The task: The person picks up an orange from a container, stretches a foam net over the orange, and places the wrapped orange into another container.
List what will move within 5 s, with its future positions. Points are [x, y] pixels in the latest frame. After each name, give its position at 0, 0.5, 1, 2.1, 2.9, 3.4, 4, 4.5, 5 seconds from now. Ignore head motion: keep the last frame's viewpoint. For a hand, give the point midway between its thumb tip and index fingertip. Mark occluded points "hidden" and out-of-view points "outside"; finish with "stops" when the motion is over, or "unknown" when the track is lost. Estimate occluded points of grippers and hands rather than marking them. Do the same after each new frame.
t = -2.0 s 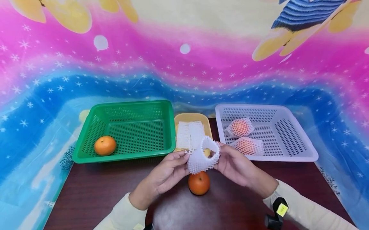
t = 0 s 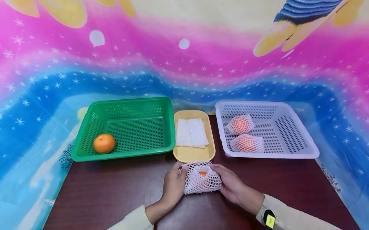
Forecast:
orange: [199, 179] [199, 179] [199, 179] [200, 177] [201, 176] [201, 167] stops
white foam net: [202, 179] [201, 180] [200, 180] [199, 181] [201, 181] [201, 173] [200, 170] stops
left hand: [189, 169] [188, 171] [186, 170] [192, 178] [203, 178] [197, 165] [198, 164] [200, 163] [200, 161]
right hand: [211, 166] [211, 170] [215, 170] [208, 178] [205, 178] [208, 167] [206, 164] stops

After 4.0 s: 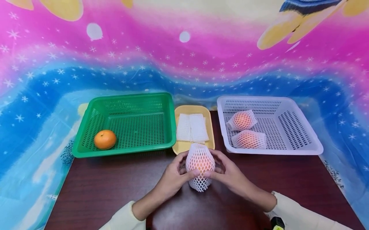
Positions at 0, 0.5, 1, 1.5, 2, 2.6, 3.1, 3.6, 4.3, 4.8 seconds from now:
orange: [201, 164] [202, 164] [203, 163] [206, 161] [226, 147] [269, 109] [266, 118] [266, 120] stops
white foam net: [201, 167] [202, 165] [203, 165] [206, 163] [225, 147] [266, 108] [264, 118] [264, 120] [264, 119] [260, 119]
left hand: [199, 161] [200, 160] [201, 159] [204, 158] [217, 152] [240, 153] [240, 150] [240, 150] [239, 151] [239, 154]
right hand: [207, 161] [206, 162] [207, 162] [209, 161] [229, 145] [272, 110] [270, 119] [270, 120] [270, 121] [266, 112]

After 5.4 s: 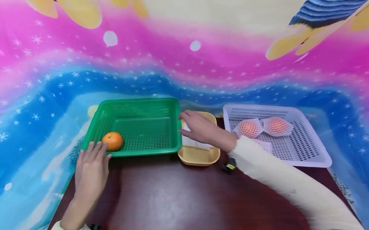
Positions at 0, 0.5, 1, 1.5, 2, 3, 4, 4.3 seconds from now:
orange: [112, 141] [112, 141] [109, 144] [120, 130] [167, 125] [208, 158] [204, 177] [204, 182]
left hand: [114, 149] [106, 152] [107, 152] [106, 152] [107, 154] [168, 157] [204, 178] [205, 183]
right hand: [180, 126] [117, 129] [109, 144] [119, 132] [165, 125] [209, 159] [206, 180] [206, 184]

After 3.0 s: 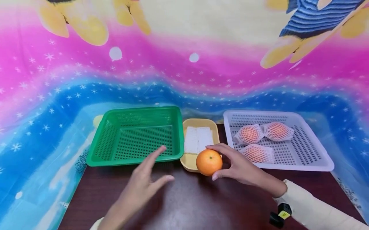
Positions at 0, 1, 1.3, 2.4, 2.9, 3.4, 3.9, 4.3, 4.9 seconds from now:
orange: [209, 162] [206, 182] [206, 187] [204, 192] stops
white foam net: [205, 138] [205, 138] [205, 138] [205, 138] [205, 138] [205, 138] [203, 145] [203, 140] [201, 132]
left hand: [171, 162] [206, 183] [207, 188] [204, 193] [198, 177] [193, 171] stops
right hand: [210, 164] [208, 184] [208, 189] [206, 193] [207, 182] [205, 141] [207, 134] [204, 139] [204, 133]

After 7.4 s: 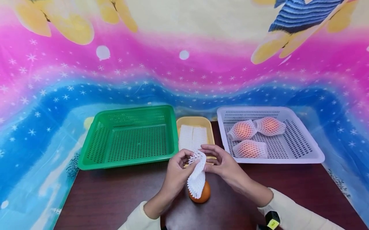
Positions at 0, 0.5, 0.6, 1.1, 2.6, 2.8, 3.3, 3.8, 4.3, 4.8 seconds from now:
white foam net: [197, 173] [197, 177] [197, 177] [200, 167] [202, 186] stops
left hand: [200, 160] [200, 166] [200, 167] [192, 161] [190, 176] [191, 181] [188, 181] [188, 180] [189, 180] [192, 180]
right hand: [202, 157] [201, 169] [202, 172] [209, 164] [213, 174] [211, 177] [209, 178] [210, 178] [210, 178] [204, 186]

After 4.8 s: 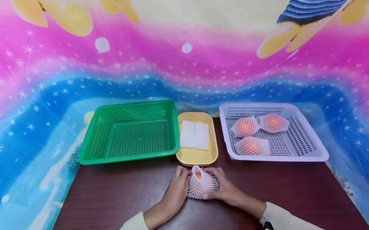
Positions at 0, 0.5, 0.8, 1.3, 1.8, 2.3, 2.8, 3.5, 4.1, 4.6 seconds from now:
orange: [201, 185] [200, 184] [200, 184] [201, 183] [201, 184] [204, 178] [202, 172] [200, 168] [200, 167] [215, 165]
white foam net: [202, 184] [200, 184] [200, 184] [201, 184] [201, 185] [203, 182] [201, 178] [200, 172] [200, 170] [215, 168]
left hand: [193, 177] [197, 185] [196, 187] [197, 181] [200, 184] [203, 176] [199, 169] [196, 165] [198, 164] [208, 159]
right hand: [205, 183] [205, 185] [206, 185] [205, 182] [205, 186] [207, 182] [207, 172] [206, 166] [206, 166] [219, 163]

